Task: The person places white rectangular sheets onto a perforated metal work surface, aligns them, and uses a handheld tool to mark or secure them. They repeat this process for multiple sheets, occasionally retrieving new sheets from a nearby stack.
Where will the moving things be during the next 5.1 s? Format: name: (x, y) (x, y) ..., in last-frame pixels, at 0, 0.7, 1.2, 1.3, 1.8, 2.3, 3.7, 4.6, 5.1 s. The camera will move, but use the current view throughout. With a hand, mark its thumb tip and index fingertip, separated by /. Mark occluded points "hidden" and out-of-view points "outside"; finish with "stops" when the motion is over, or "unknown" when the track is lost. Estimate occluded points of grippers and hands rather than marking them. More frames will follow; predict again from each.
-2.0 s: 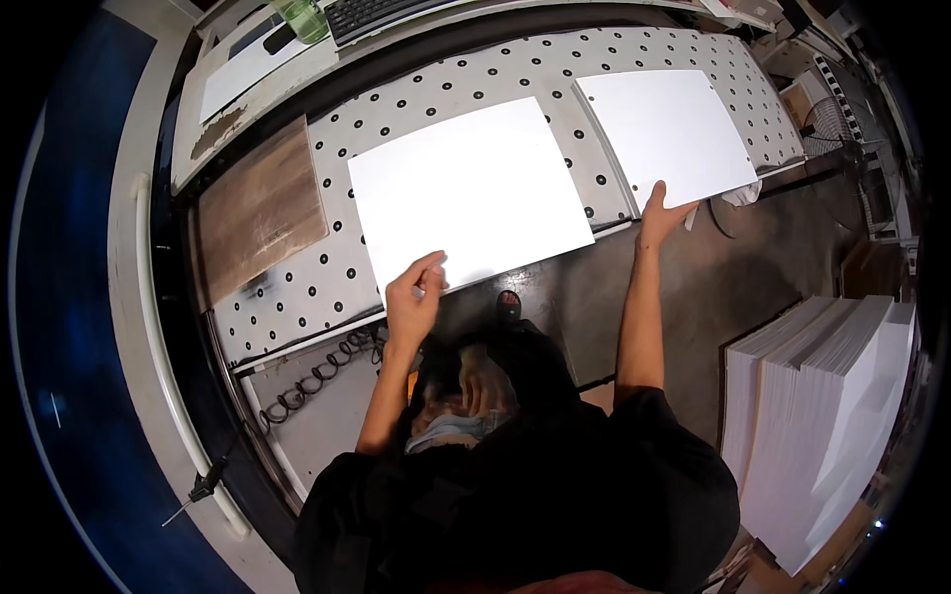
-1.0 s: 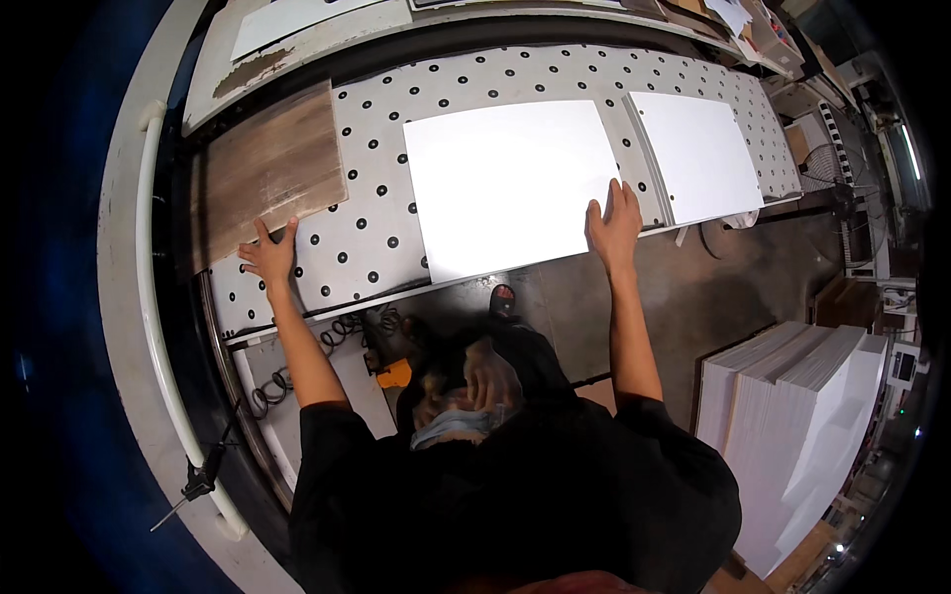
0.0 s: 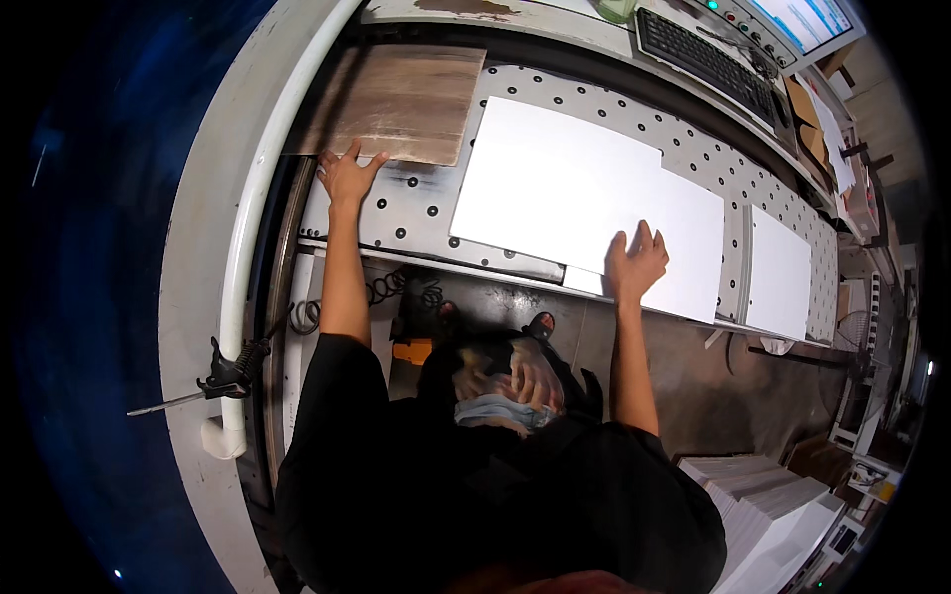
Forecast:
white rectangular panel: (562, 187) (385, 125) (394, 92) (390, 85) (362, 84) (347, 86) stops
brown wood-grain board: (391, 104) (420, 95) stops
left hand: (388, 156)/(355, 140) (394, 191)/(346, 186) (430, 146)/(373, 148) (428, 138)/(370, 141) (380, 135)/(330, 140) (353, 133)/(307, 139) (343, 138)/(302, 144) stops
right hand: (621, 236)/(645, 223) (483, 240)/(491, 209) (481, 241)/(489, 210) (480, 241)/(489, 210) (478, 244)/(487, 213) (481, 245)/(489, 213) (380, 170)/(377, 127) (358, 175)/(359, 136) (359, 174)/(361, 136)

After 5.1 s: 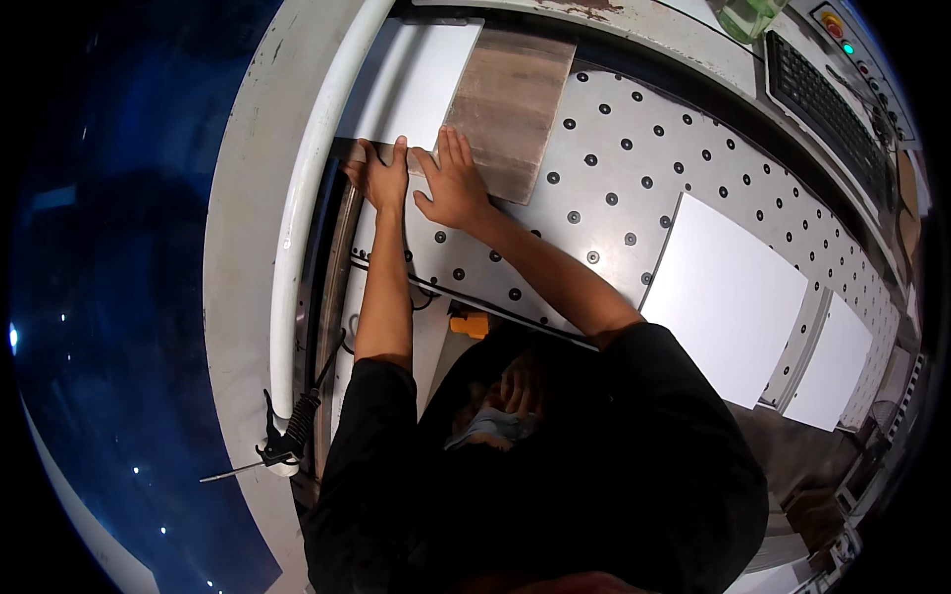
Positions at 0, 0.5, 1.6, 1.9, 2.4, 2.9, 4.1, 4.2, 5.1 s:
white rectangular panel: (404, 83) (394, 96) (375, 123) stops
black air blow gun: (284, 440) (284, 440) (284, 440) (284, 440) (293, 403) (445, 381) (575, 386) (583, 380) (578, 376)
left hand: (405, 140)/(360, 140) (413, 130)/(365, 130) (435, 275)/(415, 250) (388, 399)/(346, 404) (305, 384)/(263, 378) (462, 384)/(462, 387) (473, 318)/(462, 345) (493, 315)/(479, 339) (539, 358)/(528, 377)
right hand: (418, 191)/(420, 147) (434, 191)/(436, 156) (491, 278)/(492, 246) (493, 280)/(494, 250) (488, 279)/(489, 248) (541, 249)/(524, 258) (562, 402)/(557, 386) (573, 394)/(566, 380) (565, 393)/(592, 377)

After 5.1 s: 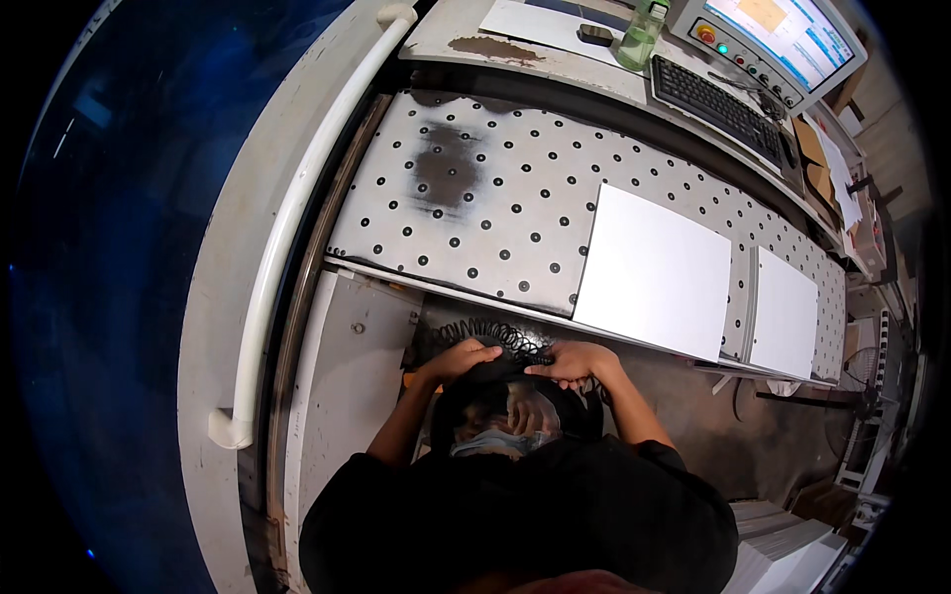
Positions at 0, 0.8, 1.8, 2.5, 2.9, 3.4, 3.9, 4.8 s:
white rectangular panel: (372, 120) (372, 120) (372, 120) (412, 121) (428, 144) (442, 186) stops
black air blow gun: (538, 358) (540, 363) (534, 368) (650, 307) (571, 348) (545, 328) (584, 312) (500, 270)
left hand: (497, 351)/(489, 374) (492, 375)/(483, 378) (499, 355)/(502, 355) (459, 178)/(429, 147) (471, 215)/(448, 180) (446, 237)/(441, 255) (487, 226)/(482, 199) (520, 279)/(511, 253)
right hand: (528, 373)/(551, 367) (543, 369)/(562, 378) (533, 382)/(556, 387) (656, 310)/(631, 332) (570, 355)/(569, 376) (535, 344)/(541, 341) (570, 325)/(580, 341) (507, 302)/(517, 271)

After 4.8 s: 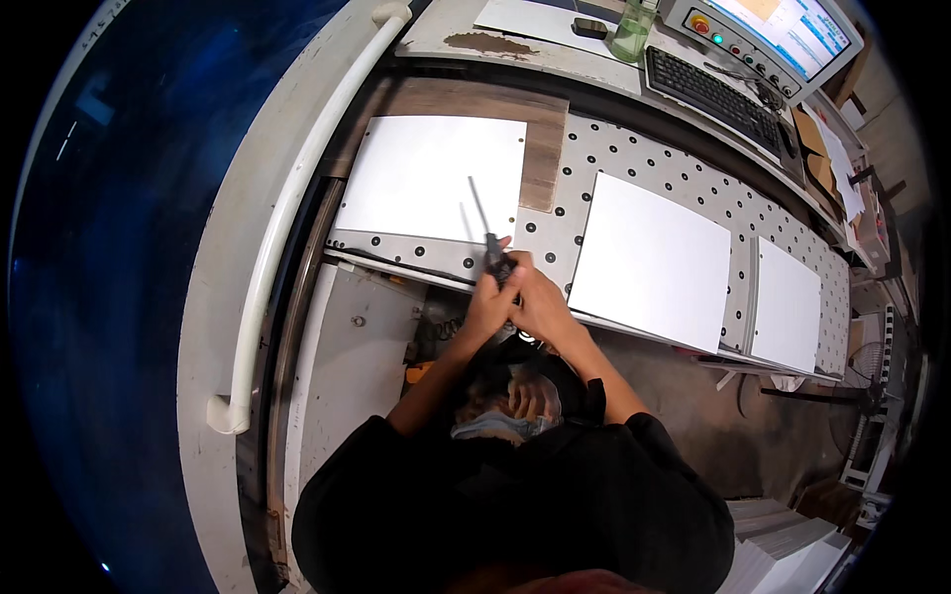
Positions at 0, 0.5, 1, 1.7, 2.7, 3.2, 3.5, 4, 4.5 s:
white rectangular panel: (434, 177) (433, 177) (443, 177) (440, 176) (428, 182) (472, 206) (626, 253) (753, 322) (778, 313)
black air blow gun: (498, 260) (443, 330) (339, 203) (264, 248) (246, 340) stops
left hand: (517, 268)/(508, 242) (438, 303)/(438, 322) (352, 199)/(354, 225) (296, 240)/(292, 247) (353, 215)/(333, 198) (373, 218)/(349, 235) (506, 247)/(484, 251) (691, 330)/(681, 305) (588, 283)/(588, 263)
right hand: (504, 291)/(514, 260) (507, 230)/(513, 204) (505, 231)/(512, 204) (509, 231)/(515, 206) (500, 261)/(522, 232) (545, 249)/(555, 249) (684, 331)/(686, 324) (756, 374)/(759, 373) (761, 348)/(768, 368)

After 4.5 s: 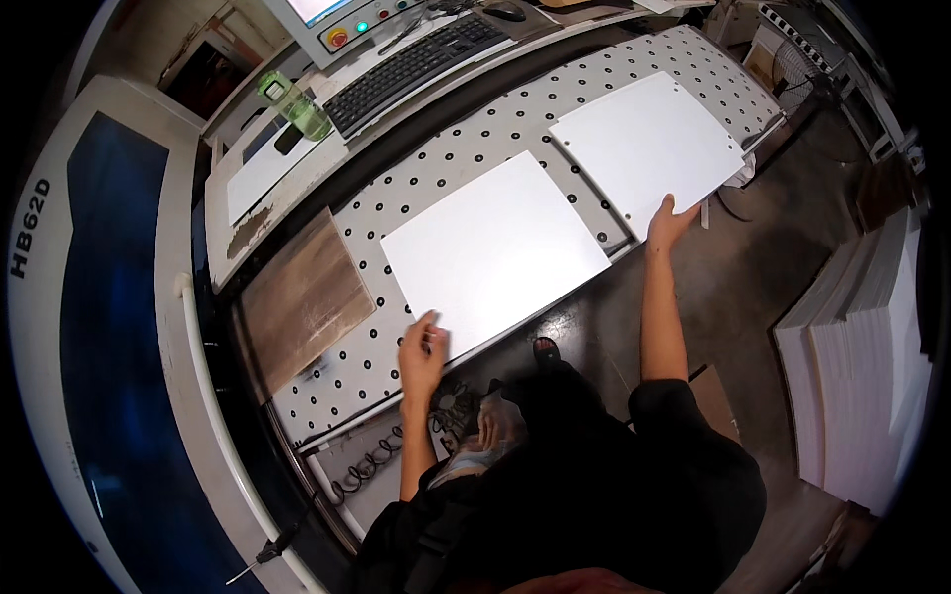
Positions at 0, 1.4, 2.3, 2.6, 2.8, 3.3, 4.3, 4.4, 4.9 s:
white rectangular panel: (495, 251) (410, 290) (359, 337) (343, 339) (325, 334) (262, 338) (246, 333) (249, 334) (243, 340)
brown wood-grain board: (303, 303) (279, 322) (295, 309) stops
left hand: (443, 331)/(432, 314) (300, 356)/(278, 358) (436, 402)/(411, 388) (367, 403)/(349, 393) (314, 384)/(290, 385) (296, 343)/(276, 342) (263, 350)/(245, 351) (265, 358)/(248, 371) (280, 365)/(264, 386)
right hand: (669, 194)/(698, 198) (579, 225)/(592, 202) (503, 249)/(518, 222) (476, 270)/(488, 248) (409, 301)/(410, 284) (415, 300)/(412, 301) (419, 296)/(416, 295) (405, 305)/(403, 300) (341, 347)/(320, 330)

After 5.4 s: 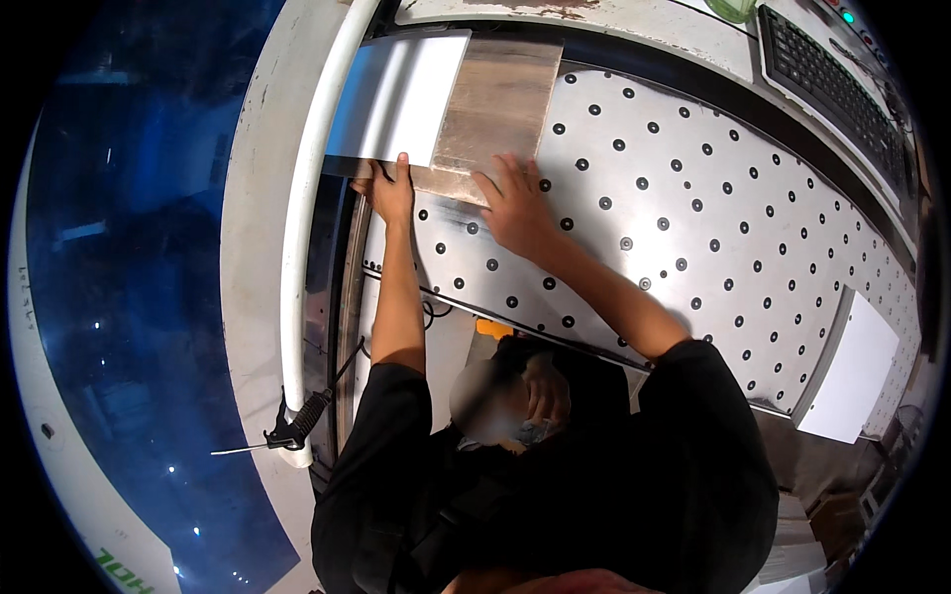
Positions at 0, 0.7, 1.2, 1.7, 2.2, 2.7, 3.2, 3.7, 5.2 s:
white rectangular panel: (392, 99) (402, 100) (400, 106) (382, 133) (361, 184) (361, 184) (361, 184) hidden hidden
left hand: (407, 155)/(368, 161) (419, 147)/(378, 153) (422, 147)/(379, 152) (424, 162)/(393, 153) (507, 384)/(506, 384) (604, 424)/(605, 422) (612, 465)/(613, 460) (614, 480)/(616, 474) (555, 557)/(564, 543)
right hand: (487, 207)/(481, 172) (440, 197)/(432, 155) (441, 196)/(434, 156) (450, 216)/(436, 196) (463, 296)/(442, 260) (465, 256)/(431, 231) (486, 272)/(458, 263) (595, 323)/(592, 318) (512, 527)/(507, 516)

